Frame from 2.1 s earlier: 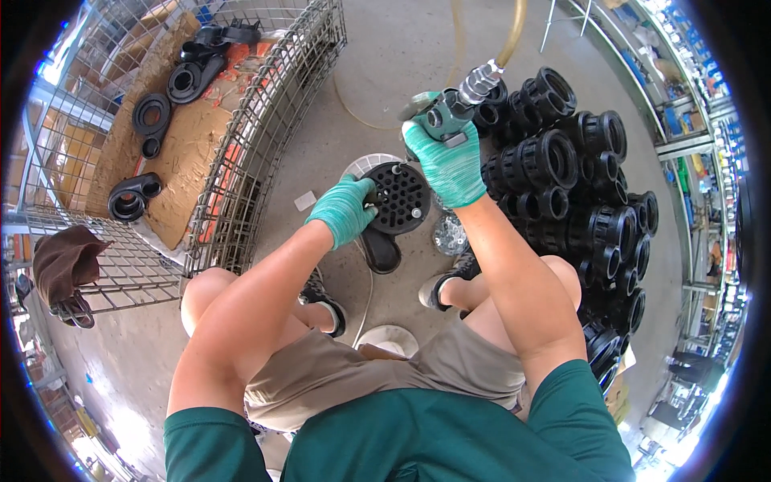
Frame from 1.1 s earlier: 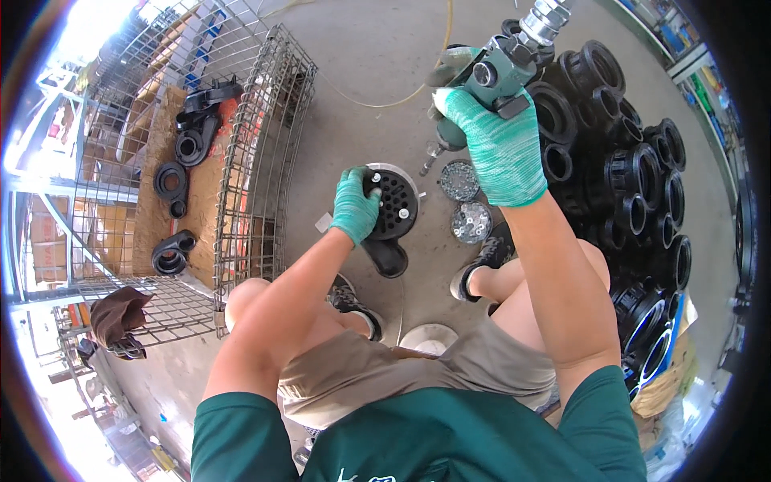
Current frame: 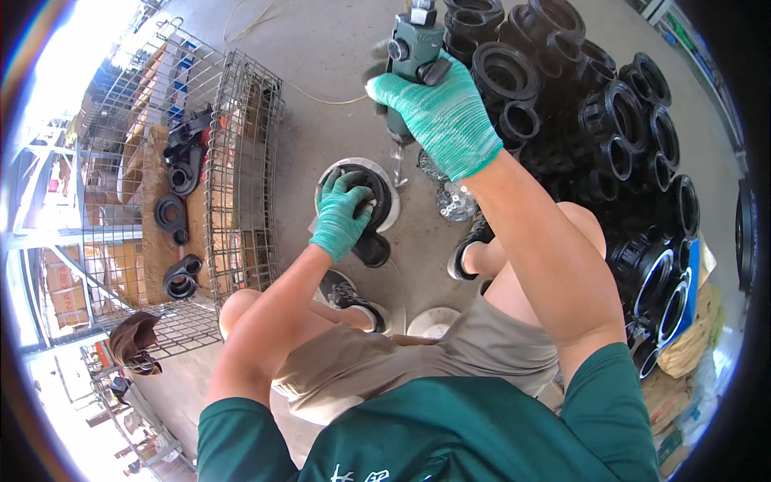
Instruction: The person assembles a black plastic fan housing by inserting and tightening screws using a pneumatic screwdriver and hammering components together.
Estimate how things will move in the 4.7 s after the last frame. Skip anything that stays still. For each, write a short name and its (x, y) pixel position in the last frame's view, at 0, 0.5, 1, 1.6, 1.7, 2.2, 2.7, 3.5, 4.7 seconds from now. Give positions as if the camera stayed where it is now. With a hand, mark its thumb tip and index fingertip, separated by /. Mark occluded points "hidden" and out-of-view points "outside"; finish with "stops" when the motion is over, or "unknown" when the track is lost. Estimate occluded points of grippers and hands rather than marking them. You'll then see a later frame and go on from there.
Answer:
green pneumatic screwdriver: (413, 63) (427, 186) (419, 291) (406, 266) stops
assembled black housing with perforated cover: (366, 211) (366, 206) (367, 207) (367, 188) (367, 182) (402, 60) (419, 47) (418, 40) (418, 40)
left hand: (367, 207)/(368, 192) (371, 226)/(353, 170) (382, 237)/(373, 168) (367, 209)/(316, 138) (357, 201)/(313, 134) (370, 205)/(358, 158) (358, 209)/(358, 164) (380, 226)/(382, 190) (188, 271)/(192, 276)
right hand: (375, 82)/(382, 68) (426, 204)/(437, 188) (410, 273)/(420, 253) (392, 154)/(372, 161) (376, 152)/(360, 158) (391, 67)/(406, 56) (407, 40)/(419, 28) (427, 195)/(414, 170) (423, 188)/(416, 165)

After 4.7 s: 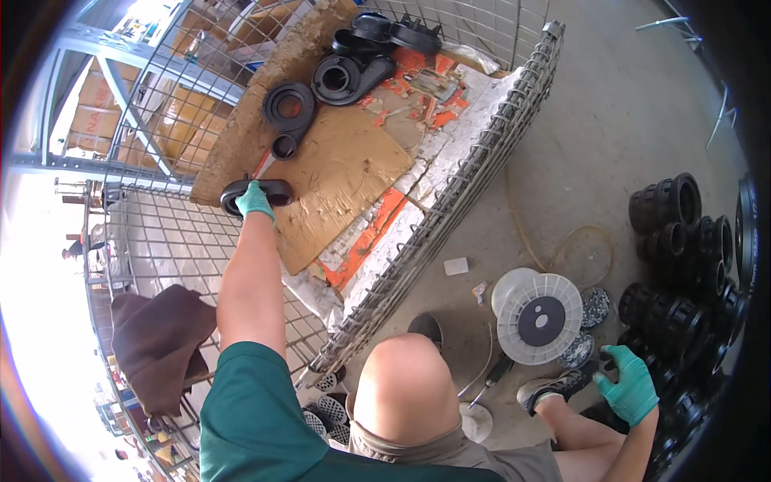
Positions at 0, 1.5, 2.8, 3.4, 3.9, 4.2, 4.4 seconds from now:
black plastic fan housing: (255, 196) (543, 365) (523, 324) (522, 321) (531, 332) stops
left hand: (255, 178)/(255, 184) (531, 341)/(542, 315) (499, 291)/(488, 275) (509, 291)/(498, 274) (509, 268)/(492, 242) (580, 383)/(583, 297) outside/(328, 468)
right hand: (598, 381)/(608, 352) (558, 345)/(564, 318) (541, 315)/(565, 307) (540, 308)/(562, 299) (606, 318)/(606, 311) (625, 335)/(626, 321) (626, 346)/(630, 330)

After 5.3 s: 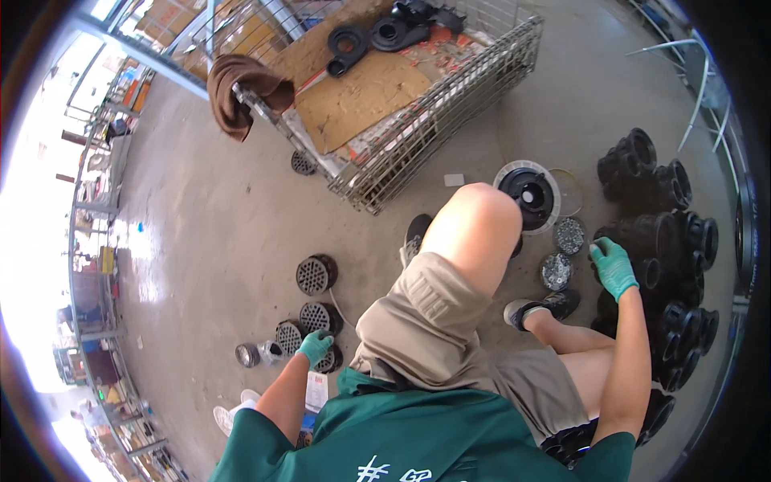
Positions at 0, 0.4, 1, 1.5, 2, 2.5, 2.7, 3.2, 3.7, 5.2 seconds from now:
black perforated round cover: (313, 276) (313, 276) (313, 276) (313, 276) (313, 276) (313, 276) (312, 275) (319, 269) (317, 265) (580, 133)
black perforated round cover: (326, 268) (326, 268) (326, 268) (326, 268) (326, 268) (326, 268) (325, 265) (331, 265) (328, 282) (592, 158)
left hand: (332, 337)/(333, 335) (339, 219)/(343, 206) (458, 122)/(457, 105) (328, 185)/(341, 181) (312, 357)/(297, 350) (333, 317)/(305, 299) (330, 294)/(297, 281) (330, 290)/(317, 255) (322, 267)/(318, 255) (556, 184)/(577, 97)
right hand: (593, 246)/(594, 246) (704, 253)/(710, 232) outside (452, 433)/(450, 434) (549, 385)/(547, 387) (543, 388)/(542, 389) (542, 395)/(541, 395) (525, 437)/(525, 434) (547, 476)/(541, 471) (461, 396)/(463, 397)

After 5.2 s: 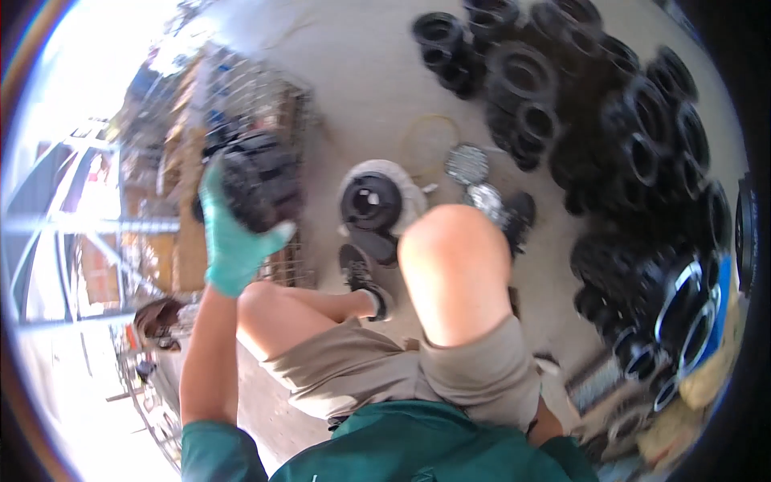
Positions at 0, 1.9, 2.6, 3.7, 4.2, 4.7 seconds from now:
black perforated round cover: (245, 187) (183, 200) (164, 228) (185, 189) (217, 178) (223, 169)
black perforated round cover: (277, 178) (204, 158) (239, 150) stops
hammer with wooden handle: hidden (164, 180) (229, 139) (558, 313) hidden hidden
left hand: (291, 224)/(232, 157) (197, 202)/(163, 210) (135, 257)/(137, 212) (132, 216)/(170, 144) (158, 200)/(207, 142) (163, 182)/(211, 133)
right hand: (531, 354)/(535, 351) (167, 193)/(167, 174) (215, 146)/(229, 140) (542, 287)/(548, 290) (552, 275)/(558, 270) (503, 91)/(497, 59)

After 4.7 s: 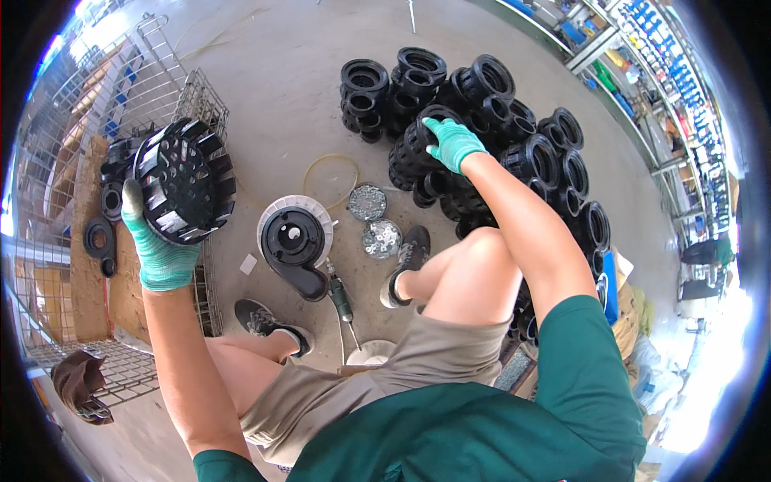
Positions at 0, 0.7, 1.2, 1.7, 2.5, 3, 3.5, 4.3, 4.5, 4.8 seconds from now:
black perforated round cover: (183, 181) (236, 172) (295, 152) (282, 194) (293, 237) (295, 237) (298, 236) (289, 236) (289, 236) (295, 239)
left hand: (121, 180)/(181, 133) (211, 167)/(226, 134) (282, 206)/(250, 151) (291, 246)/(253, 165) (292, 266)/(270, 219) (288, 271)/(266, 217) (294, 270)/(275, 215) (264, 243)/(252, 181) (254, 227)/(248, 177) (266, 252)/(265, 230)
right hand: (432, 144)/(432, 117) (274, 214)/(274, 127) (344, 157)/(324, 118) (311, 170)/(304, 158) (310, 230)/(310, 198) (319, 222)/(311, 200) (322, 222)/(315, 200) (327, 218)/(335, 196) (330, 260)/(314, 201) (326, 267)/(305, 212)

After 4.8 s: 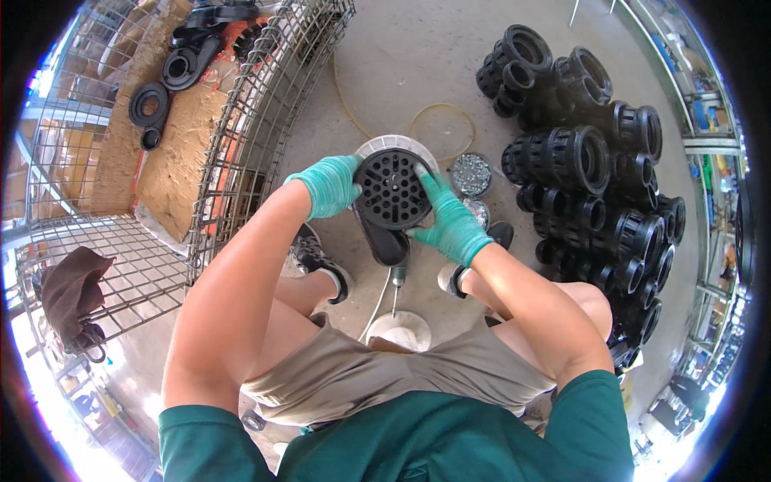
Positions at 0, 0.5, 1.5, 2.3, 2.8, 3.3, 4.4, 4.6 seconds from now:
black perforated round cover: (394, 189) (392, 189) (394, 188) (396, 172) stops
small metal screws: hidden hidden hidden hidden hidden (467, 178) (495, 166) (471, 190)
left hand: (354, 188)/(359, 161) (355, 185)/(357, 167) (355, 183)/(357, 164) (374, 155)/(373, 112) (380, 164)/(393, 112) (381, 172)/(401, 116) (464, 138)/(461, 146) (471, 124)/(495, 169)
right hand: (412, 233)/(417, 164) (413, 227)/(418, 164) (413, 226)/(417, 163) (489, 192)/(480, 175) (469, 192)/(471, 169) (464, 186)/(463, 173) (507, 173)/(502, 159) (491, 195)/(480, 169)

